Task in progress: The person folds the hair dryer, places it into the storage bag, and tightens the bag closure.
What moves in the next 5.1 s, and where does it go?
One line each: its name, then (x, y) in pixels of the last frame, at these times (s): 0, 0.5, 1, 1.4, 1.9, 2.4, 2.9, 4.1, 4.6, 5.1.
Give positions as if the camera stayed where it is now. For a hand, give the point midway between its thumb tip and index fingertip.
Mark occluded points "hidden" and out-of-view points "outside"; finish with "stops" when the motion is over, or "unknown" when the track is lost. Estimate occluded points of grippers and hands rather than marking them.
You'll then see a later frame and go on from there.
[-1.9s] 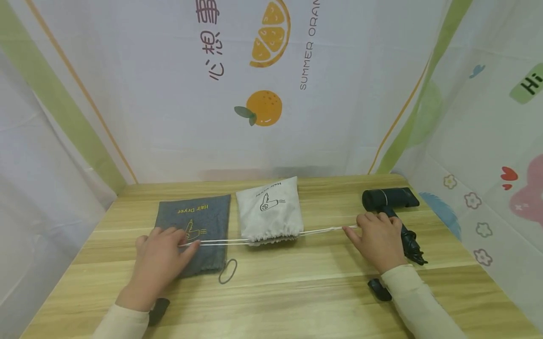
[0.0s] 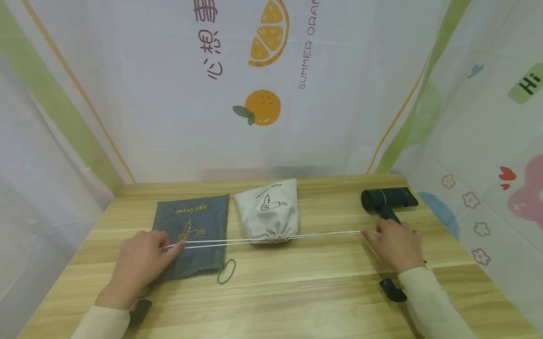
left hand: (170, 250) (180, 266) (177, 259) (175, 254) stops
right hand: (366, 235) (361, 239) (376, 232) (388, 225) (391, 231) (393, 230) (393, 231) (399, 230) (399, 235) (398, 226)

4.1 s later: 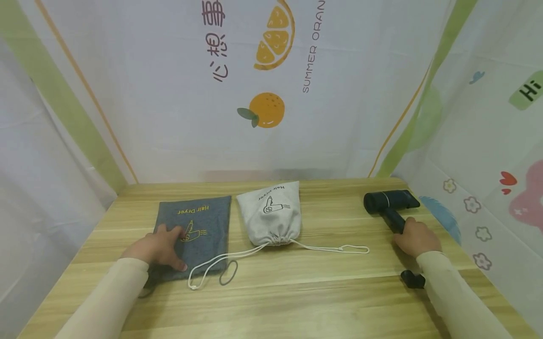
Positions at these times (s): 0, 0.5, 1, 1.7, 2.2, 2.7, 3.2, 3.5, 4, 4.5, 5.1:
dark blue folding hair dryer: (389, 212) (390, 213) (387, 206) (373, 207) (367, 208) (361, 210) (354, 211) (348, 211) (335, 211) (320, 212) (296, 219)
right hand: (401, 234) (401, 238) (400, 229) (390, 230) (385, 229) (382, 231) (375, 230) (370, 231) (359, 229) (348, 229) (326, 234)

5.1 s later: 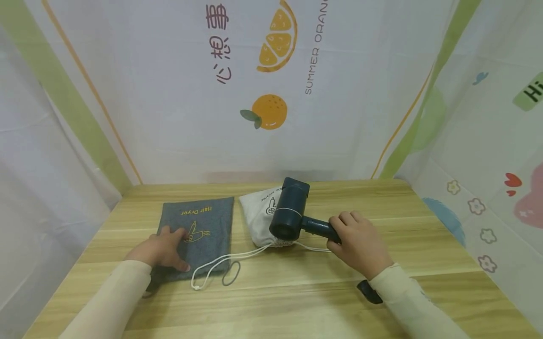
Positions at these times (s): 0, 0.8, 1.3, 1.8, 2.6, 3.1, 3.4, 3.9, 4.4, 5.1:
dark blue folding hair dryer: (299, 219) (272, 233) (269, 231) (267, 230) (268, 227) (266, 226) stops
left hand: (183, 254) (183, 255) (187, 242) (223, 221) (265, 237) (264, 232) (262, 228) stops
right hand: (328, 235) (306, 242) (303, 240) (302, 238) (301, 237) (300, 236) (295, 231) (292, 230) (293, 231) (298, 227)

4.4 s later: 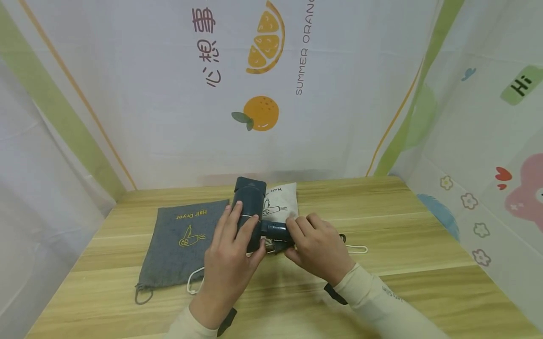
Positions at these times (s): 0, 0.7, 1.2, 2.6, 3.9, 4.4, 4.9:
dark blue folding hair dryer: (257, 223) (259, 223) (260, 225) (261, 228) (259, 233) stops
left hand: (254, 229) (256, 228) (256, 229) (257, 233) (254, 240) stops

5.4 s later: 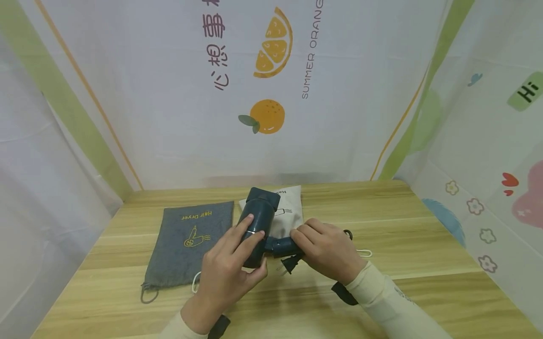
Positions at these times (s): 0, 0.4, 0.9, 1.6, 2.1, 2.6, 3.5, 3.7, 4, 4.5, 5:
dark blue folding hair dryer: (265, 236) (266, 237) (266, 237) (271, 241) (271, 241) (271, 243) (273, 245) stops
left hand: (259, 245) (259, 246) (259, 247) (262, 252) (262, 253) (262, 254) (264, 258) stops

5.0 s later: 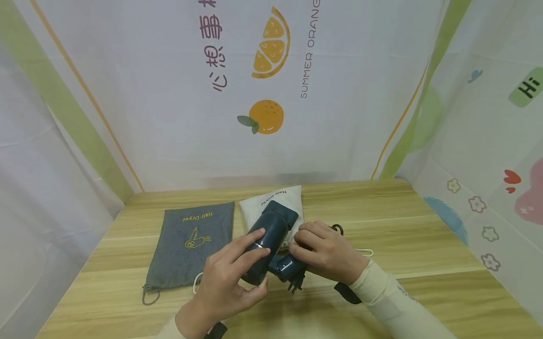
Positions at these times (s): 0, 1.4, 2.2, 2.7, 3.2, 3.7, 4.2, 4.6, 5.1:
dark blue folding hair dryer: (273, 249) (276, 255) (274, 254) (272, 255) (270, 258) (270, 257) (269, 260) stops
left hand: (264, 263) (269, 270) (262, 269) (260, 270) (254, 274) (254, 271) stops
right hand: (288, 250) (288, 257) (288, 262) (288, 260) (281, 267) (282, 268) (283, 272) (283, 278) (282, 280)

